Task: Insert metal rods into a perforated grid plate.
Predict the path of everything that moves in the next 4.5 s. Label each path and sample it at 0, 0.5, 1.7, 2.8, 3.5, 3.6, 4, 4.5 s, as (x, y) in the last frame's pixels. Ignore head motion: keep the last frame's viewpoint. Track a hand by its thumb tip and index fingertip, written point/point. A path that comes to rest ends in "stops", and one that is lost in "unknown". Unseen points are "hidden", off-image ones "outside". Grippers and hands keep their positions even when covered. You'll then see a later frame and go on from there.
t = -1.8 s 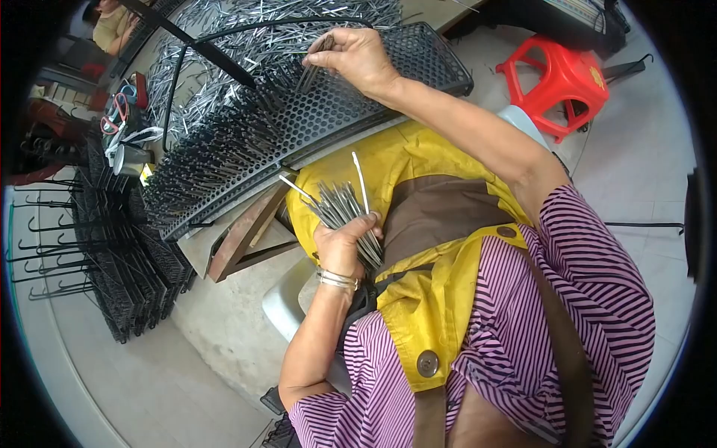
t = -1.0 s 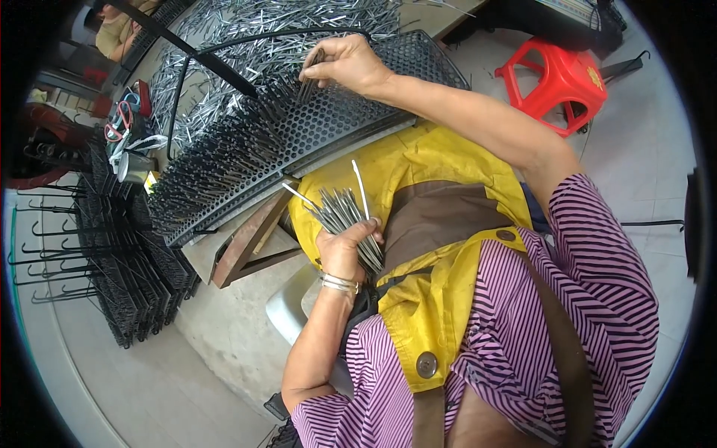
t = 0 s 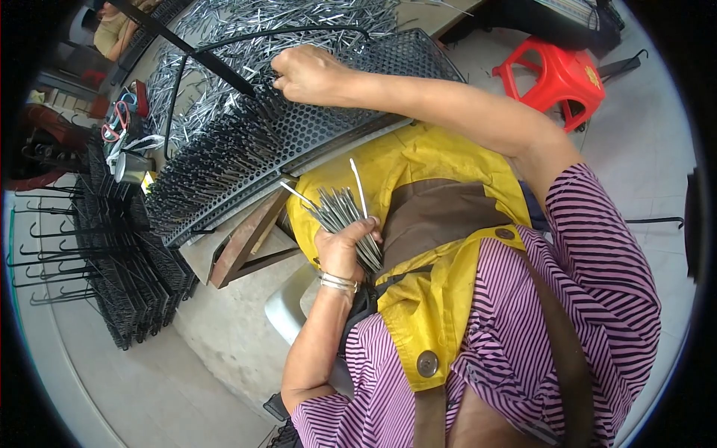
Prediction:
small bunch of metal rods: hidden hidden (374, 191) (369, 153) (309, 73) (305, 75) (299, 81) (290, 85)
right hand: (281, 82)/(296, 79) (282, 77)/(286, 72) (366, 183)/(363, 174) (367, 128)/(366, 128) (306, 60)/(304, 57) (303, 63)/(301, 60) (292, 71)/(291, 69) (277, 81)/(278, 73)

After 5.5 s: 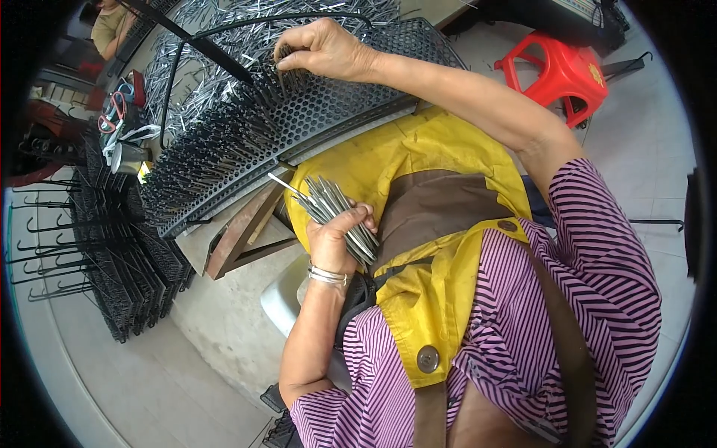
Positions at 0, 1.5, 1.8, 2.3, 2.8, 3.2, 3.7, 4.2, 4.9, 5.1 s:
small bunch of metal rods: (289, 72) (292, 76) (289, 75) (281, 88) (276, 81) hidden hidden hidden hidden hidden
small bunch of metal rods: hidden hidden hidden hidden hidden hidden hidden (379, 198) (343, 105) (321, 81)
right hand: (279, 68)/(277, 58) (286, 68)/(286, 62) (282, 69)/(282, 62) (274, 85)/(273, 76) (269, 71)/(269, 63) (305, 83)/(303, 71) (355, 212)/(349, 209) (367, 192)/(368, 186) (348, 78)/(345, 81) (318, 63)/(319, 61)

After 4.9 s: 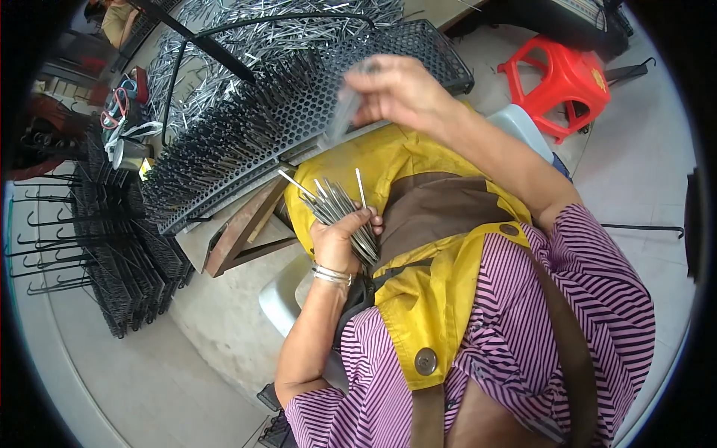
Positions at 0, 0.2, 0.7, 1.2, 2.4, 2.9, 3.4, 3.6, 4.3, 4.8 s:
small bunch of metal rods: (345, 105) (324, 81) (308, 74) (306, 79) (284, 90) (267, 95) (266, 95) (266, 95) (265, 95) (288, 71)
right hand: (351, 79)/(348, 81) (321, 63)/(322, 61) (302, 65)/(303, 60) (299, 74)/(300, 68) (274, 86)/(277, 77) (264, 90)/(282, 81) (261, 89)/(261, 90) (254, 87)/(250, 86) (258, 87)/(273, 80) (280, 63)/(281, 66)

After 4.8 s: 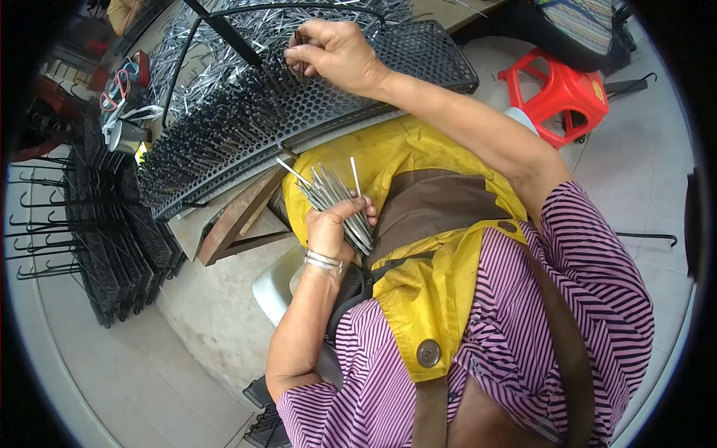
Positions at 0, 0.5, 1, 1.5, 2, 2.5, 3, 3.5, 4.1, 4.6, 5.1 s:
small bunch of metal rods: (298, 59) (300, 62) (293, 79) (292, 79) hidden hidden hidden hidden hidden hidden hidden
single metal rod: (357, 184) (358, 184) (358, 183) (358, 184) (356, 184) (355, 186) (351, 182) (353, 193) (339, 104) (282, 76) hidden
right hand: (291, 51)/(291, 53) (290, 52)/(292, 52) (284, 77)/(291, 69) (284, 68)/(288, 62) (275, 76)/(278, 68) (259, 71)/(262, 56) (264, 97)/(273, 89) (337, 168)/(337, 165) (342, 67)/(342, 62) (276, 56)/(281, 49) (270, 96)/(271, 94)

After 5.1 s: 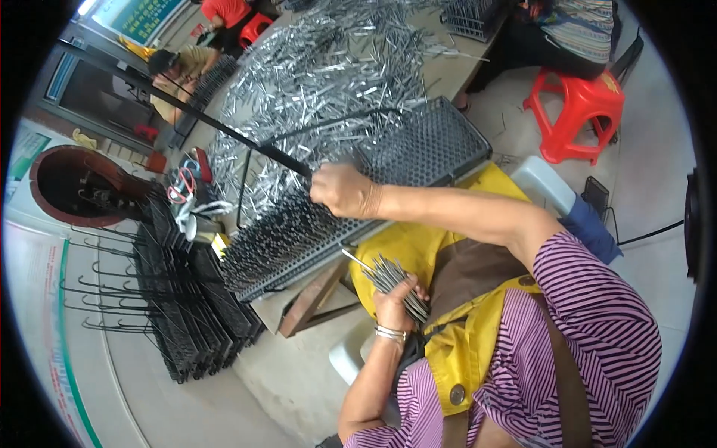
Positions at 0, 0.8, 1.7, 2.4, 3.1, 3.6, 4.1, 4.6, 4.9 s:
large bundle of metal rods: (394, 286) (401, 283) (401, 284) (403, 281) stops
small bunch of metal rods: hidden (412, 269) (416, 256) (424, 203) (358, 168) (349, 177) (334, 182) (325, 194) (340, 197)
left hand: (413, 277)/(412, 277) (422, 277)/(420, 267) (420, 276)/(417, 264) (424, 279)/(425, 275) stops
right hand: (323, 199)/(323, 198) (400, 253)/(401, 256) (407, 249)/(409, 252) (419, 179)/(419, 182) (356, 157)/(356, 155) (344, 170)/(342, 167) (324, 178)/(323, 170) (321, 185)/(325, 181) (309, 185)/(313, 183)

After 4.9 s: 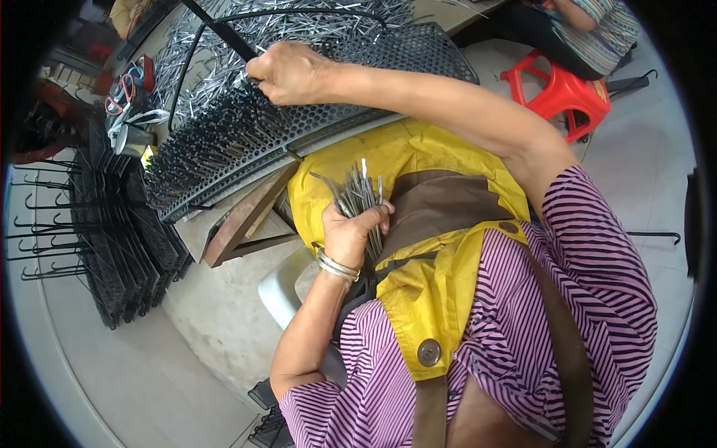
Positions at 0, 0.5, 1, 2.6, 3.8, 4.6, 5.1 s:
large bundle of metal rods: (362, 206) (357, 215) (347, 208) (351, 207) (350, 208) (357, 210) (364, 213)
small bunch of metal rods: (299, 97) (329, 107) (358, 118) (305, 79) hidden hidden hidden
left hand: (384, 210)/(386, 207) (375, 217)/(371, 210) (366, 207)/(363, 200) (375, 203)/(364, 190) (371, 209)/(350, 186) (380, 210)/(367, 195) (395, 225)/(384, 208)
right hand: (264, 80)/(269, 78) (263, 114)/(263, 108) (351, 104)/(351, 97) (296, 66)/(300, 61) (288, 101)/(294, 99) (317, 140)/(323, 146) (331, 188)/(316, 175)

